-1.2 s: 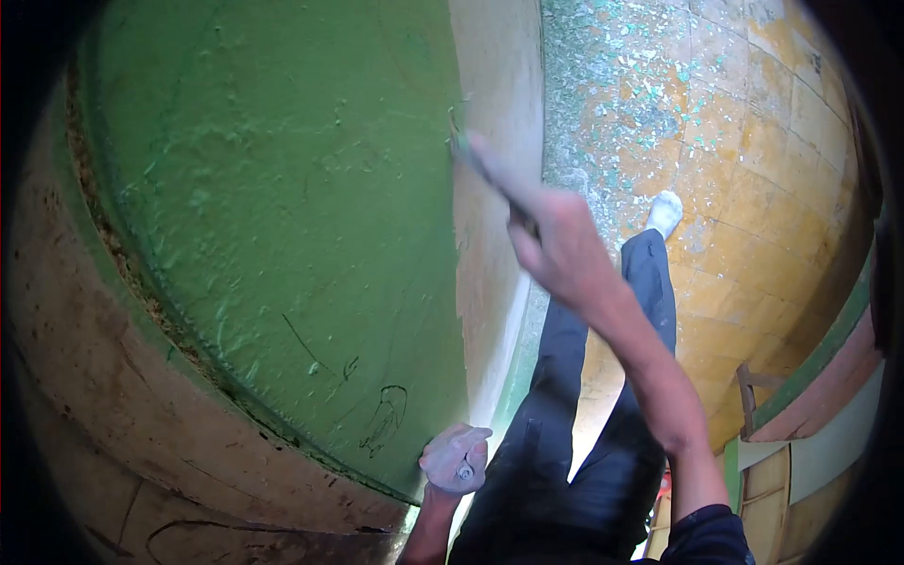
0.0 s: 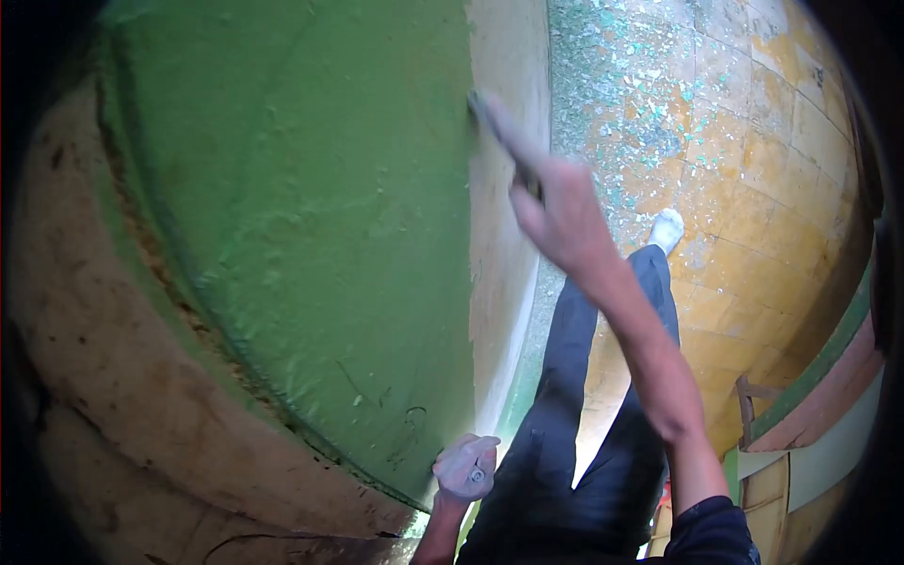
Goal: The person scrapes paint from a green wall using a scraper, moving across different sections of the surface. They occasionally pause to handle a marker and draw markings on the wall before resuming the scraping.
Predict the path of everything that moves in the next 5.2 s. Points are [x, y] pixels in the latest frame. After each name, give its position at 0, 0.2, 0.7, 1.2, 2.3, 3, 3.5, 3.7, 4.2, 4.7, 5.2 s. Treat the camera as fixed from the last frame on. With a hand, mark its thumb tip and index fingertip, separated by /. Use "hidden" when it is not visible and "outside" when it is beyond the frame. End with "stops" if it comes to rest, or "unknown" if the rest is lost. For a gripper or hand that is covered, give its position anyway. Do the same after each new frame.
metal paint scraper: [508, 148] [514, 180] [515, 224] [509, 50] [722, 425] [814, 432] hidden hidden hidden hidden hidden
dark marker pen: [475, 477] [476, 477] [476, 474] [480, 469] [486, 452] [600, 380] hidden hidden hidden hidden hidden
left hand: [491, 440]/[494, 439] [490, 442]/[494, 442] [489, 440]/[494, 438] [492, 436]/[497, 435] [499, 442]/[493, 444] [617, 379]/[603, 375] [757, 309]/[735, 307] [790, 169]/[764, 168] unknown
right hand: [531, 197]/[494, 112] [537, 219]/[495, 135] [531, 234]/[484, 150] [543, 125]/[491, 32] [716, 445]/[726, 415] [801, 445]/[811, 420] unknown

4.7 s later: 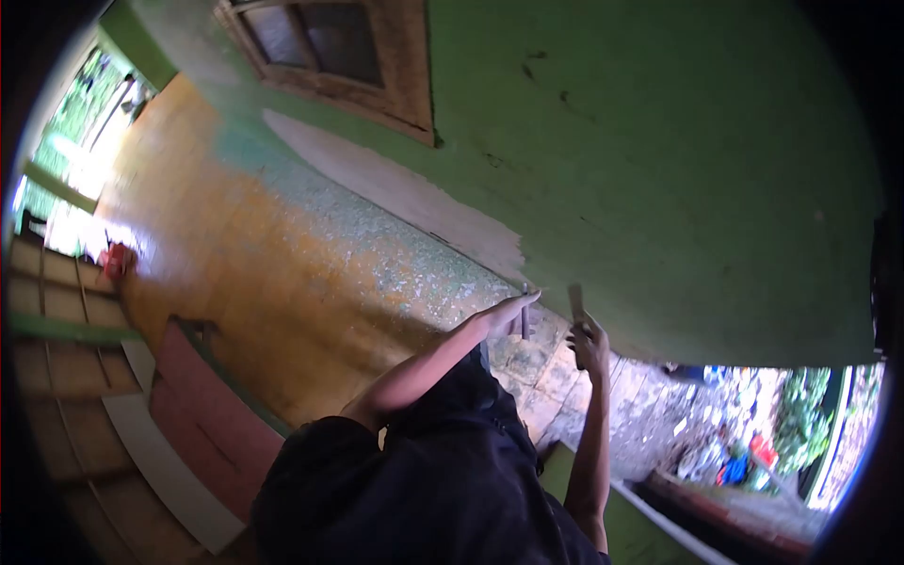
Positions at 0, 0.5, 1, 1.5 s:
metal paint scraper: [578, 309] [521, 264] [542, 300] [505, 263]
dark marker pen: [525, 318] [542, 308] [556, 299] [570, 318]
left hand: [537, 292]/[540, 309] [520, 257]/[531, 264] [527, 294]/[549, 294] [513, 266]/[494, 253]
right hand: [575, 328]/[579, 311] [533, 284]/[527, 269] [553, 308]/[552, 301] [572, 316]/[569, 317]

